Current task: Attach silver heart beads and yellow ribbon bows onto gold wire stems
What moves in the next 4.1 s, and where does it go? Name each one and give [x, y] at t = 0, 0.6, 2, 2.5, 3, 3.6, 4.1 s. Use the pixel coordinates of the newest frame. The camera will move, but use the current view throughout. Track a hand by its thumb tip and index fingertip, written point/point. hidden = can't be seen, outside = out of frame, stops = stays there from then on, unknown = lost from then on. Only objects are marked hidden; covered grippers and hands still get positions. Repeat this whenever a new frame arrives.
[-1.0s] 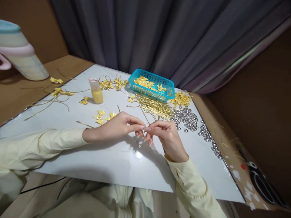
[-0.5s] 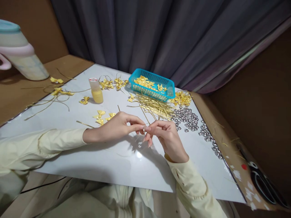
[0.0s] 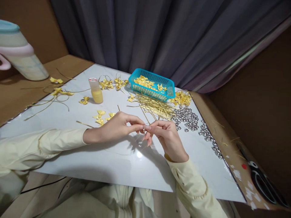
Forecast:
thin gold wire stem: [147, 133] [145, 134] [144, 133] [145, 132] [146, 131] [145, 128] [145, 122]
right hand: [145, 127]/[147, 134] [144, 127]/[147, 134] [145, 125]/[147, 131] [143, 125]/[145, 131] [145, 123]/[147, 129] [147, 123]/[146, 127] [146, 117]/[144, 119]

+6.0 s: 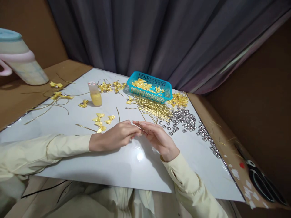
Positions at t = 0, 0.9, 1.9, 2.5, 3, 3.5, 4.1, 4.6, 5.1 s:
left hand: [134, 131]/[137, 139] [132, 132]/[136, 139] [140, 131]/[139, 139] [137, 120]/[136, 126] [139, 123]/[141, 128] [138, 125]/[141, 130] stops
right hand: [140, 124]/[139, 123] [144, 120]/[143, 119] [147, 119]/[144, 118] [143, 124]/[140, 127] [142, 127]/[140, 131] stops

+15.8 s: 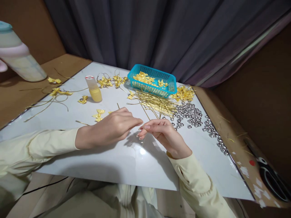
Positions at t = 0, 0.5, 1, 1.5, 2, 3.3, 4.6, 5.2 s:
thin gold wire stem: [141, 127] [141, 127] [141, 127] [141, 127] [141, 127] [141, 128] [149, 116] hidden
left hand: [132, 124]/[142, 126] [132, 124]/[141, 127] [131, 125]/[140, 129] [132, 125]/[139, 130] [133, 125]/[138, 131] [141, 112]/[137, 120] [150, 137]/[143, 145] [147, 129]/[142, 138]
right hand: [144, 127]/[143, 128] [144, 127]/[142, 129] [144, 127]/[143, 129] [144, 127]/[142, 130] [144, 127]/[143, 129] [144, 125]/[141, 128] [152, 112]/[149, 113] [165, 114]/[148, 130]

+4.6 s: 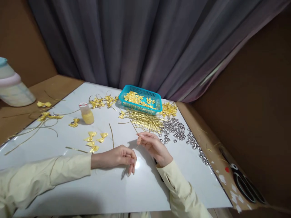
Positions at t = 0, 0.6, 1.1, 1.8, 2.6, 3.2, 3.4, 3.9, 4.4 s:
thin gold wire stem: [138, 139] hidden hidden hidden [143, 143] [145, 145] [148, 141] hidden hidden
left hand: [139, 160]/[133, 167] [136, 152]/[132, 160] [127, 164]/[134, 172] unknown
right hand: [140, 135]/[138, 135] [150, 138]/[138, 151] [122, 153]/[120, 154] [132, 147]/[123, 156] [147, 131]/[140, 135] [152, 129]/[145, 133] [156, 125]/[148, 129] [140, 136]/[133, 152] [134, 141]/[131, 145]

